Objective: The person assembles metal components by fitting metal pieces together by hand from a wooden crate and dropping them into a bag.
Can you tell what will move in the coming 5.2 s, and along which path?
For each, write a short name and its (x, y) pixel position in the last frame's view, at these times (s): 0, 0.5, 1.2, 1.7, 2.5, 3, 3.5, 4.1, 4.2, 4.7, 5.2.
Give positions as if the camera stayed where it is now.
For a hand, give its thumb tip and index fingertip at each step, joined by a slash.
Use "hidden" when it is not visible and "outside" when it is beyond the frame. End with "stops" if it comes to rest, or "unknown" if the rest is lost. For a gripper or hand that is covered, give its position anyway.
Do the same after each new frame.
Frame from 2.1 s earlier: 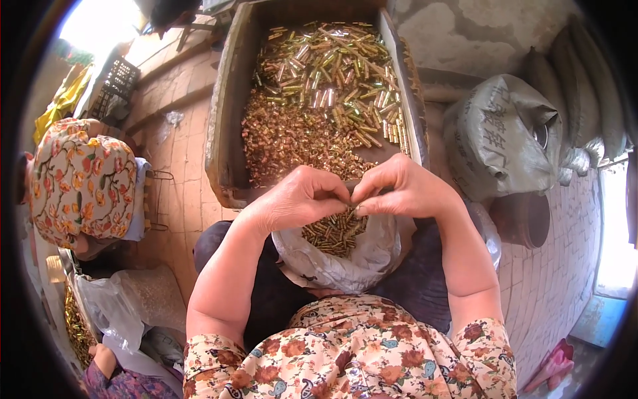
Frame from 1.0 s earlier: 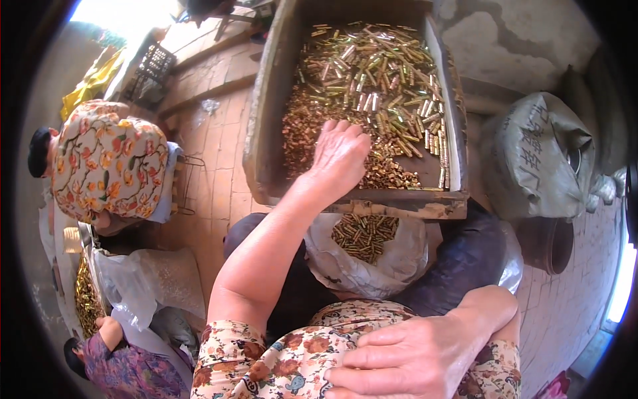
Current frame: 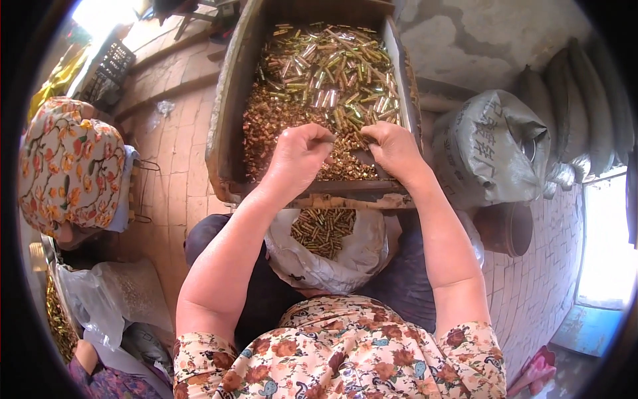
brass metal tube: (365, 138) (355, 142) (347, 139) (349, 139) (343, 157) (348, 160) (351, 162) (353, 213) hidden hidden hidden
left hand: (328, 145)/(333, 141) (332, 141)/(334, 138) (335, 141)/(337, 136) (336, 143)/(339, 137) (333, 163)/(334, 156) (336, 166)/(338, 158) (341, 168)/(343, 161) (338, 174)/(341, 172) (328, 155)/(330, 152) (329, 146)/(334, 140) (327, 153)/(336, 151)
right hand: (376, 143)/(365, 131) (365, 138)/(363, 131) (361, 133)/(359, 131) unknown

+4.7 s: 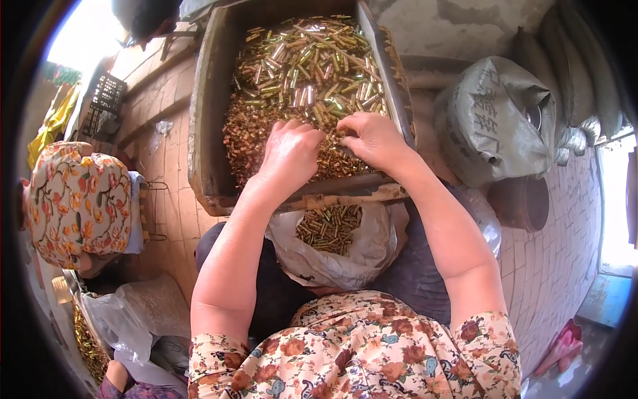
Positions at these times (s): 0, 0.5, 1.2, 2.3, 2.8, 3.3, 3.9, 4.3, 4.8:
brass metal tube: hidden hidden (343, 140) (338, 140) (333, 142) (333, 138) (328, 139) stops
right hand: (348, 139)/(342, 129) (352, 140)/(342, 127) (354, 137)/(356, 135) (351, 138)/(352, 136) (341, 141)/(344, 141) stops

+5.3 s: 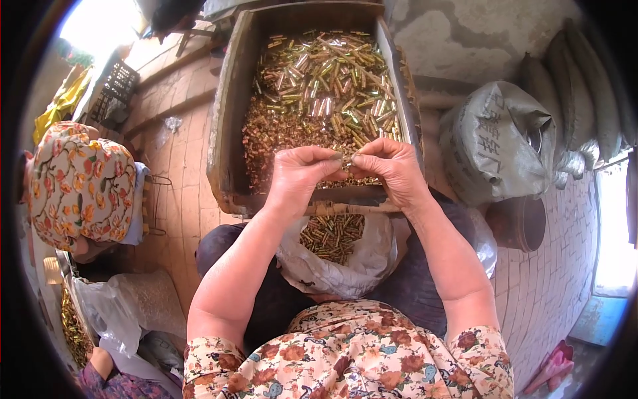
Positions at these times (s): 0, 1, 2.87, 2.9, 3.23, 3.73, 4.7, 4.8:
brass metal tube: (347, 160) (357, 228) hidden hidden hidden hidden hidden hidden
left hand: (337, 162)/(339, 155) (349, 225)/(354, 218) (339, 150)/(343, 141) (340, 150)/(343, 141) (334, 144)/(337, 139) (331, 141)/(336, 137) (334, 148)/(340, 145) (335, 149)/(340, 145)
right hand: (358, 157)/(360, 155) (370, 235)/(364, 231) (363, 160)/(357, 150) (362, 159)/(357, 151) (362, 149)/(359, 146) stops

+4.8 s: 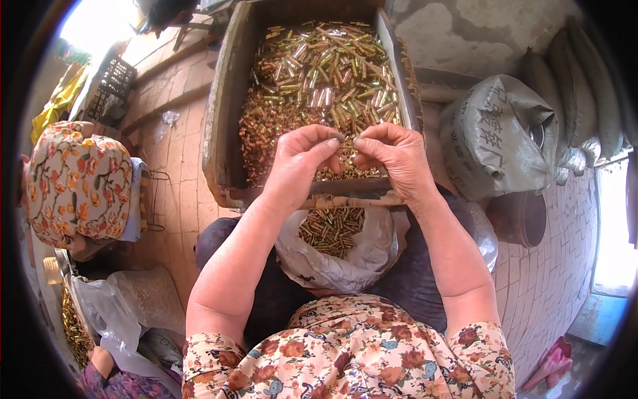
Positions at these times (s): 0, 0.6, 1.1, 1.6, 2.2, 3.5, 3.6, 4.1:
brass metal tube: (348, 143) (348, 149) (357, 190) hidden hidden hidden hidden hidden
brass metal tube: hidden hidden hidden hidden hidden (360, 246) (361, 247) (351, 256)
left hand: (335, 142)/(340, 137) (338, 148)/(345, 147) (352, 214)/(354, 207) (317, 145)/(317, 138) (319, 149)/(323, 146) (324, 248)/(327, 242) (326, 249)/(327, 244) (330, 255)/(332, 247)
right hand: (361, 139)/(360, 138) (363, 145)/(362, 142) (368, 194)/(359, 185) (358, 126)/(355, 109) (356, 132)/(351, 119) (358, 253)/(359, 239) (361, 250)/(364, 239) (365, 253)/(366, 246)

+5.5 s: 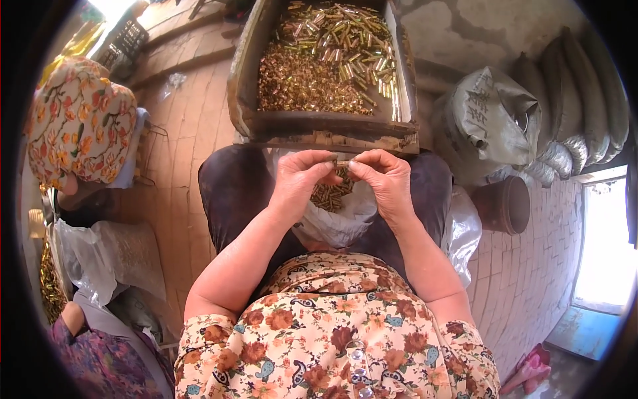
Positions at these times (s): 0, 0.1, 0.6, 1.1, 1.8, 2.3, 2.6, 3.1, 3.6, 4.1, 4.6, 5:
brass metal tube: (343, 164) (343, 164) (340, 165) (342, 180) (345, 179) (344, 173) hidden hidden hidden hidden hidden hidden
brass metal tube: hidden hidden hidden hidden hidden hidden hidden hidden (363, 97) (360, 96) (348, 86) (349, 86)
left hand: (330, 164)/(335, 158) (329, 165)/(334, 158) (327, 166)/(330, 162) (333, 182)/(336, 174) (333, 179)/(342, 174) (329, 175)/(338, 169) (318, 155)/(323, 152) (339, 111)/(339, 106) (339, 105)/(341, 104) (337, 86)/(342, 83) stops
right hand: (355, 164)/(356, 160) (355, 164)/(355, 161) (352, 165)/(353, 160) (354, 174)/(353, 171) (359, 175)/(357, 170) (360, 171)/(360, 166) (359, 175)/(356, 165) (375, 106)/(368, 98) (370, 103)/(366, 96) (366, 98)/(364, 93) (359, 90)/(357, 87) (361, 87)/(359, 85)

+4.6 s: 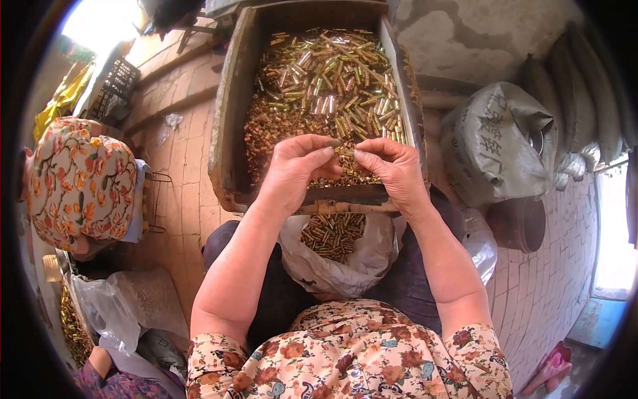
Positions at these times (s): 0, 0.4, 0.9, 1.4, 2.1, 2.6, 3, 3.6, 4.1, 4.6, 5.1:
brass metal tube: (346, 151) (347, 151) (348, 154) (351, 163) (347, 170) (354, 214) hidden hidden hidden hidden hidden
left hand: (330, 149)/(335, 143) (331, 149)/(336, 145) (334, 154)/(340, 151) (336, 162)/(343, 153) (334, 165)/(344, 161) (320, 158)/(328, 158) (296, 122)/(298, 117) (309, 133)/(315, 129) (313, 140)/(318, 134) (311, 139)/(319, 134) (317, 142)/(321, 138)
right hand: (359, 154)/(357, 148) (362, 152)/(359, 147) (363, 152)/(362, 145) (366, 156)/(363, 150) (365, 160)/(363, 154) (364, 203)/(360, 193) (364, 346)/(340, 346) (385, 240)/(372, 231) (335, 116)/(323, 106) (358, 141)/(354, 132) (358, 136)/(359, 129)

